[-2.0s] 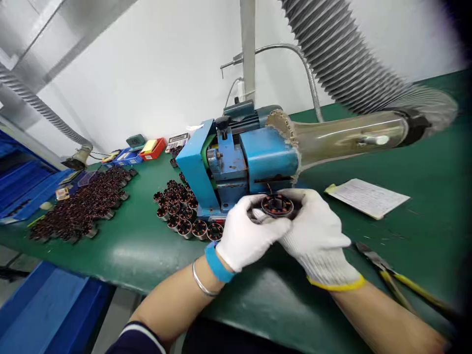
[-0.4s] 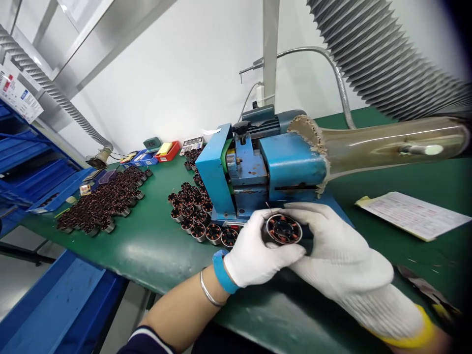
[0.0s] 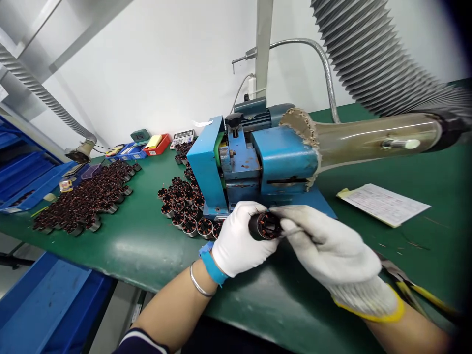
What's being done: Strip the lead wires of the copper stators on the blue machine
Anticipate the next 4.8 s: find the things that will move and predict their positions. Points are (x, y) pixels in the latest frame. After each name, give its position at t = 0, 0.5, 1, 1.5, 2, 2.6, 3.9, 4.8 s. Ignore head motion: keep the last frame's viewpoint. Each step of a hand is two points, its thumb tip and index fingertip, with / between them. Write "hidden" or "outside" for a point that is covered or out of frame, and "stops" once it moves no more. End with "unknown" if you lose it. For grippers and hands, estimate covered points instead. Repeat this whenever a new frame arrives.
copper-wound stator: (266, 226) (261, 223) (274, 216) (275, 204) (275, 222) (260, 220) (265, 228) (255, 222)
left hand: (278, 234)/(267, 213) (276, 228)/(259, 214) (281, 221)/(274, 206) (280, 207)/(275, 190) (281, 227)/(272, 206) (272, 246)/(263, 205) (275, 252)/(269, 217) (258, 234)/(252, 210)
right hand: (282, 222)/(271, 211) (273, 215)/(271, 203) (268, 216)/(267, 194) (276, 204)/(273, 184) (266, 225)/(267, 196) (281, 233)/(272, 203) (288, 224)/(275, 201) (291, 221)/(286, 203)

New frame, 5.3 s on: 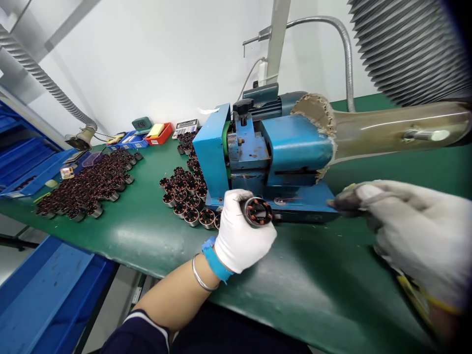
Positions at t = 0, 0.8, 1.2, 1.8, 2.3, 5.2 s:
copper-wound stator: (257, 212) (281, 232) (274, 215) (286, 196) (289, 196) hidden
copper-wound stator: (207, 216) (207, 216) (207, 216) (207, 216) (207, 216) (213, 236)
left hand: (262, 219)/(252, 197) (294, 242)/(282, 220) (300, 225)/(276, 200) (305, 203)/(287, 184) (306, 201)/(289, 184) (222, 249)/(216, 228)

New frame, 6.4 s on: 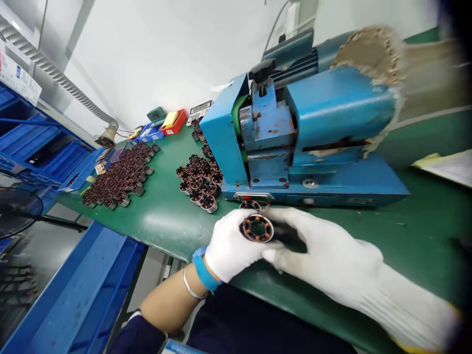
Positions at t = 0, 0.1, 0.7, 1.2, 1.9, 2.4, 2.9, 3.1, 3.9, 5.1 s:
copper-wound stator: (257, 229) (277, 214) (325, 160) (324, 163) (291, 192) (290, 204) (299, 203) (295, 195) (316, 172) (297, 198)
left hand: (278, 242)/(262, 219) (294, 226)/(281, 204) (348, 171)/(319, 166) (346, 171)/(320, 169) (301, 217)/(297, 177) (304, 224)/(296, 192) (312, 213)/(295, 187) (320, 206)/(287, 179) (336, 194)/(298, 168) (350, 223)/(301, 179)
right hand: (271, 245)/(261, 215) (277, 226)/(271, 199) (330, 162)/(323, 151) (329, 166)/(326, 153) (292, 206)/(290, 175) (424, 154)/(390, 169) (418, 148)/(390, 156) (328, 185)/(322, 168) (315, 183)/(309, 156) (327, 219)/(297, 188)

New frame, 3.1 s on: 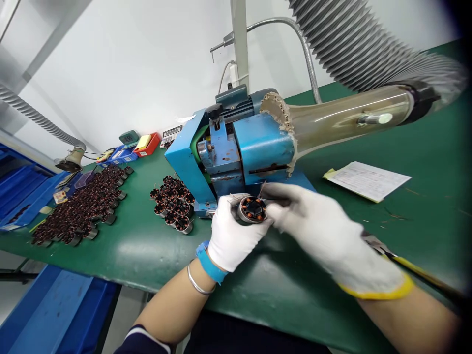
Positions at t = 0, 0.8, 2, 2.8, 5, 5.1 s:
copper-wound stator: (251, 210) (262, 191) (251, 215) (247, 207) (257, 221) (255, 217)
left hand: (270, 219)/(245, 198) (277, 208)/(250, 189) (288, 232)/(253, 197) (261, 219)/(248, 195) (282, 231)/(252, 205) (281, 227)/(250, 204)
right hand: (271, 202)/(267, 187) (261, 201)/(256, 178) (271, 231)/(245, 209) (264, 220)/(260, 178) (307, 178)/(304, 182) (310, 175)/(304, 178)

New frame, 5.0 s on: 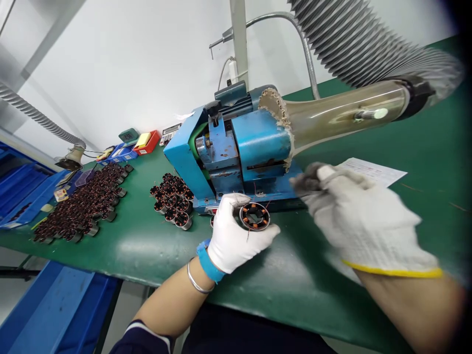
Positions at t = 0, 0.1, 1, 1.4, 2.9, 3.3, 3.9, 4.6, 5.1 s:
copper-wound stator: (254, 216) (252, 212) (257, 183) (256, 184) hidden hidden hidden hidden hidden
copper-wound stator: (214, 222) (214, 222) (214, 222) (214, 222) (214, 222) (225, 237) (237, 213) (266, 173) (261, 201)
left hand: (278, 225)/(249, 201) (278, 221)/(248, 199) (267, 184)/(254, 172) (268, 184)/(255, 174) (216, 245)/(202, 216) (236, 246)/(220, 220) (255, 227)/(237, 203) (286, 181)/(256, 179) (277, 206)/(250, 187)
right hand: (302, 173)/(299, 177) (305, 170)/(300, 173) (258, 187)/(253, 171) (258, 184)/(253, 169) unknown

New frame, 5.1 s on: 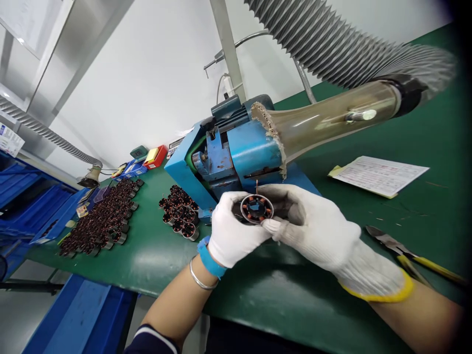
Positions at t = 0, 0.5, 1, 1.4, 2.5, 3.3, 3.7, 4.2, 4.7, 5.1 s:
copper-wound stator: (256, 209) (238, 217) (254, 214) (254, 199) (250, 216) (259, 200) (260, 218) (246, 219) (246, 224) (252, 217)
left hand: (278, 213)/(250, 195) (258, 220)/(233, 205) (264, 220)/(250, 198) (269, 203)/(253, 185) (270, 225)/(245, 199) (273, 206)/(255, 184) (279, 223)/(258, 202) (267, 236)/(246, 208) (257, 236)/(244, 213) (267, 225)/(248, 202)

